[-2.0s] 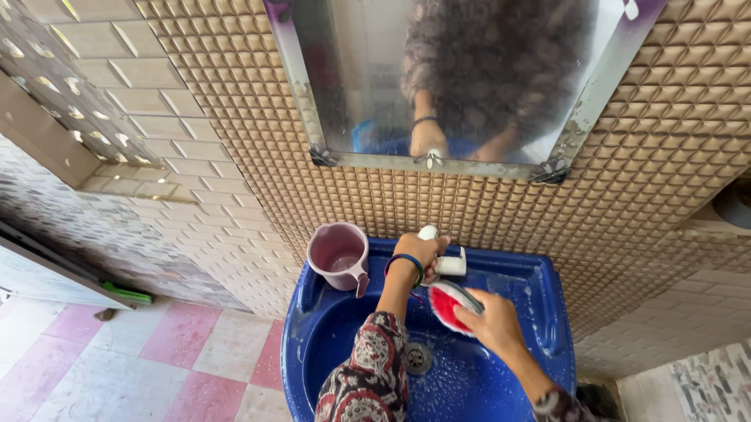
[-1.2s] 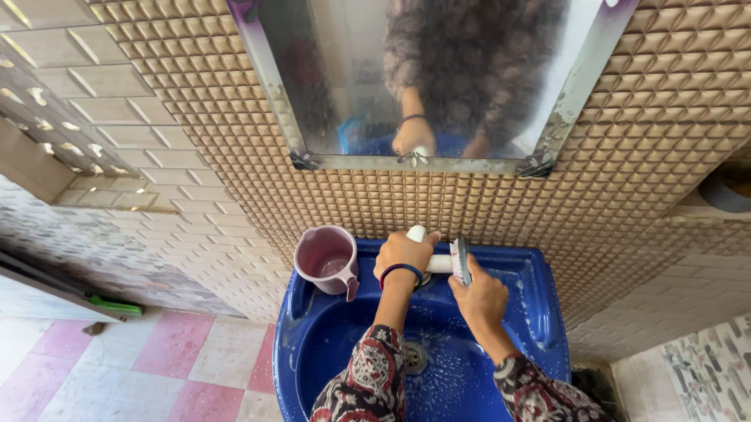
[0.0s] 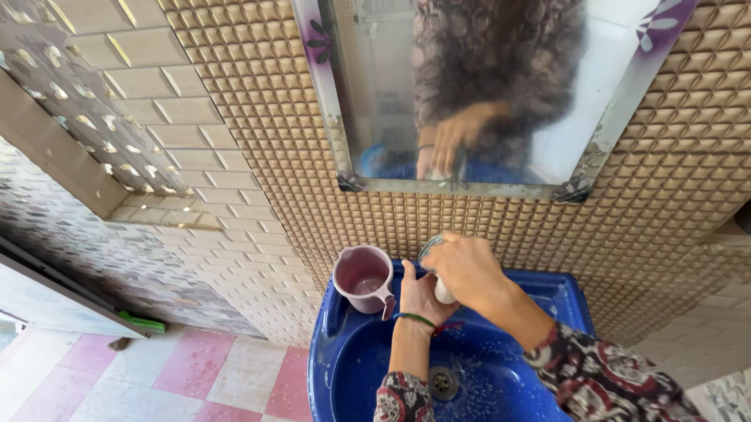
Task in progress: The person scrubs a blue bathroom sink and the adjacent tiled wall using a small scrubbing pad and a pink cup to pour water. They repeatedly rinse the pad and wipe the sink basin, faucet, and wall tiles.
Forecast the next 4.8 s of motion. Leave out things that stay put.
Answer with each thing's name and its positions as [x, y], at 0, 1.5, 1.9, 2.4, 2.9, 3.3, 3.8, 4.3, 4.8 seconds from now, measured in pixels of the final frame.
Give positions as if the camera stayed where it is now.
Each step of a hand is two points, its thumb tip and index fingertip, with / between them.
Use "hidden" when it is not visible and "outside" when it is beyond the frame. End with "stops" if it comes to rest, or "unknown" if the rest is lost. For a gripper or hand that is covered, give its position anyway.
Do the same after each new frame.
grey scrub brush with red and white bristles: [434, 252] [452, 294] [450, 295] [448, 296] [460, 301] [460, 305] [457, 300] [468, 325] [474, 289]
left hand: [403, 261]/[451, 259] [429, 244]/[459, 261] [435, 248]/[456, 268] [441, 252]/[456, 262] [451, 267]/[458, 270] [449, 272]/[457, 272] [445, 270]/[456, 271] [448, 292]/[470, 301] [446, 296]/[456, 305]
right hand: [434, 274]/[430, 271] [449, 235]/[437, 232] [446, 244]/[433, 245] [445, 238]/[433, 238] [450, 235]/[438, 235] [446, 244]/[433, 242] [448, 243]/[436, 243] [468, 281]/[470, 270] [470, 304]/[476, 283]

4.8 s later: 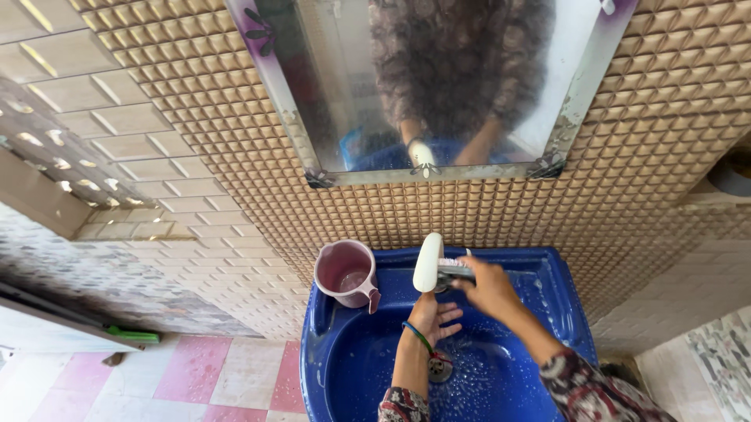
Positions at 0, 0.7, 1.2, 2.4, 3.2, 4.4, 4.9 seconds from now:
grey scrub brush with red and white bristles: [455, 272] [469, 296] [431, 296] [519, 284] [498, 296] [526, 292] [478, 293]
left hand: [429, 281]/[441, 288] [409, 300]/[420, 302] [389, 311]/[398, 313] [442, 297]/[446, 301] [459, 299]/[462, 302] [443, 306]/[446, 307] [432, 306]/[434, 308]
right hand: [452, 288]/[457, 265] [466, 298]/[482, 300] [432, 293]/[442, 301] [508, 282]/[514, 300] [493, 293]/[492, 316] [511, 306]/[555, 283] [492, 313]/[489, 275]

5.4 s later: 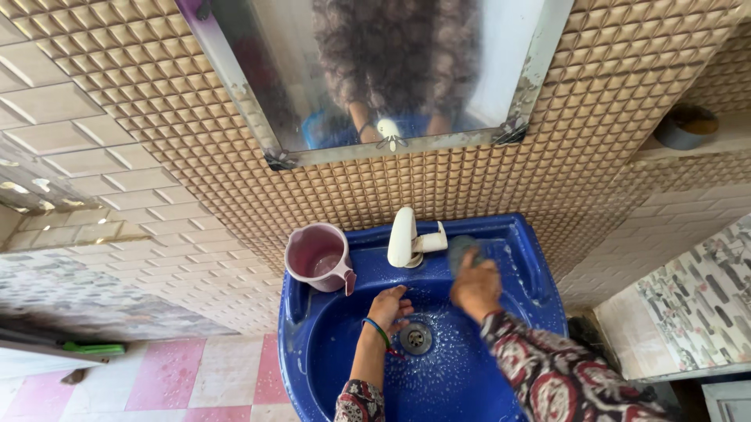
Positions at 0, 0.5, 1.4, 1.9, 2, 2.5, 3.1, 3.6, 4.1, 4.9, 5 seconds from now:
grey scrub brush with red and white bristles: [465, 257] [477, 272] [366, 266] [365, 255] [368, 248] [346, 256] [349, 255] [329, 283] [311, 289] [280, 336] [279, 321]
pink plastic mug: [318, 257] [318, 257] [321, 259] [309, 276] [315, 284] [366, 338] [418, 324] stops
left hand: [403, 288]/[405, 289] [405, 288]/[406, 290] [360, 279]/[339, 277] [343, 306]/[333, 303] [345, 323]/[333, 315] [371, 362]/[368, 353] [306, 306]/[296, 297] [310, 311]/[284, 293] [296, 315]/[289, 292] [258, 330]/[281, 316] [266, 335]/[279, 323]
right hand: [456, 294]/[472, 247] [477, 300]/[489, 258] [377, 301]/[371, 274] [376, 271]/[373, 257] [378, 264]/[374, 250] [357, 276]/[354, 252] [348, 278]/[352, 262] [337, 302]/[332, 280] [315, 308]/[319, 286] [291, 361]/[286, 339] [285, 343]/[285, 324]

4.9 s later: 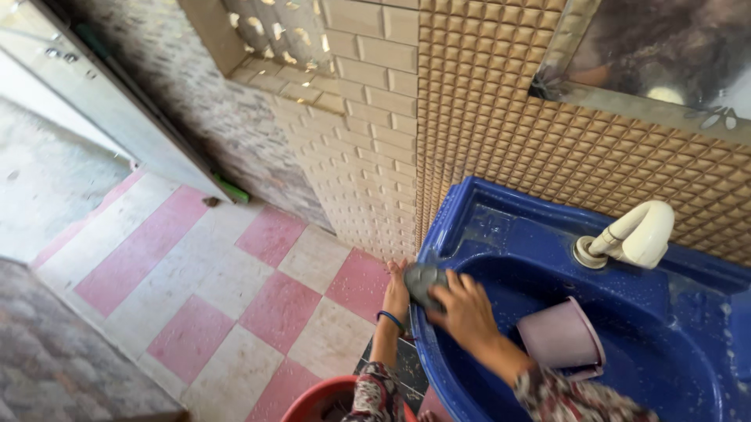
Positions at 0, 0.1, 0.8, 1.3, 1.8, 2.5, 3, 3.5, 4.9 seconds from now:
grey scrub brush with red and white bristles: [427, 286] [428, 270] [409, 294] [413, 378] outside outside outside [500, 421] [631, 392]
left hand: [394, 263]/[414, 259] [396, 271]/[405, 264] [384, 318]/[382, 303] [416, 352]/[412, 331] [461, 411]/[460, 382] outside [468, 400]/[449, 379] [460, 382]/[454, 356] outside/[497, 396]
right hand: [428, 316]/[432, 292] [426, 295]/[432, 275] [409, 320]/[411, 299] [412, 413]/[410, 390] outside outside outside outside [611, 396]/[616, 388]

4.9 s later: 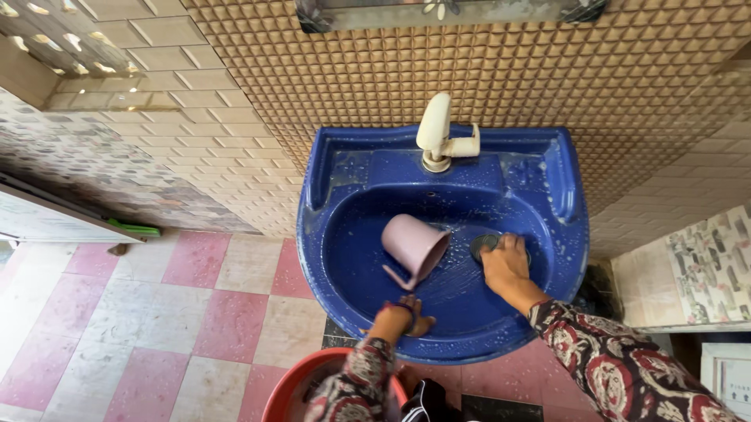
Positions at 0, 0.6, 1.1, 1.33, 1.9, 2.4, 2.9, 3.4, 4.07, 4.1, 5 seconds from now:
grey scrub brush with red and white bristles: [493, 249] [474, 236] [401, 267] [441, 231] [412, 219] [407, 219] [412, 228] [393, 244] [376, 238] [386, 232] [494, 159]
pink plastic mug: [414, 245] [414, 245] [375, 219] [386, 223] [352, 195] [330, 192] [341, 197] [347, 198] [339, 186] [338, 186] [320, 175]
left hand: [427, 318]/[410, 298] [376, 300]/[356, 267] [377, 239]/[346, 195] [399, 232]/[376, 224] [358, 202]/[351, 216] [334, 197]/[331, 216] [347, 203]/[342, 220] [353, 208]/[345, 224] [338, 194]/[337, 211] [337, 193]/[336, 210] [322, 181]/[321, 200]
right hand: [480, 258]/[483, 250] [467, 261]/[467, 245] [405, 287]/[409, 254] [438, 249]/[448, 226] [406, 238]/[414, 217] [408, 231]/[410, 219] [414, 247]/[423, 224] [398, 262]/[411, 243] [373, 241]/[391, 214] [383, 234]/[406, 210] [460, 170]/[515, 166]

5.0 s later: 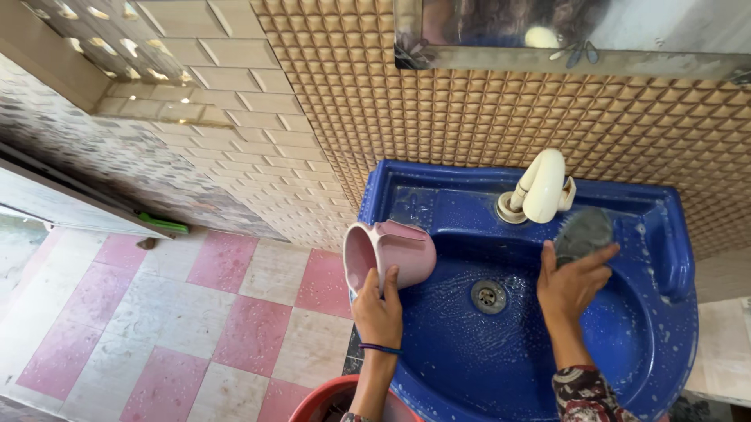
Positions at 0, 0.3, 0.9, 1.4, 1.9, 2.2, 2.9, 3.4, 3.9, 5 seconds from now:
grey scrub brush with red and white bristles: [582, 238] [473, 249] [459, 251] [447, 253] [648, 159] [596, 152] [632, 155] [597, 137] [626, 145] outside
pink plastic mug: [388, 257] [395, 254] [394, 229] [398, 219] [416, 215] [424, 216] stops
left hand: [392, 266]/[387, 285] [402, 265]/[394, 283] [411, 243]/[400, 255] [428, 233]/[414, 246] [449, 247]/[435, 242] [461, 257]/[432, 211] [548, 189]/[514, 186] [559, 176]/[518, 175] [589, 166]/[537, 192] [569, 157]/[526, 194]
right hand: [537, 246]/[609, 249] [458, 271]/[508, 237] [434, 251]/[443, 220] [449, 276]/[462, 249] [621, 195]/[626, 163] [623, 168]/[570, 168] [655, 167]/[604, 165] [621, 159]/[580, 139] [636, 157]/[622, 150] [706, 157]/outside

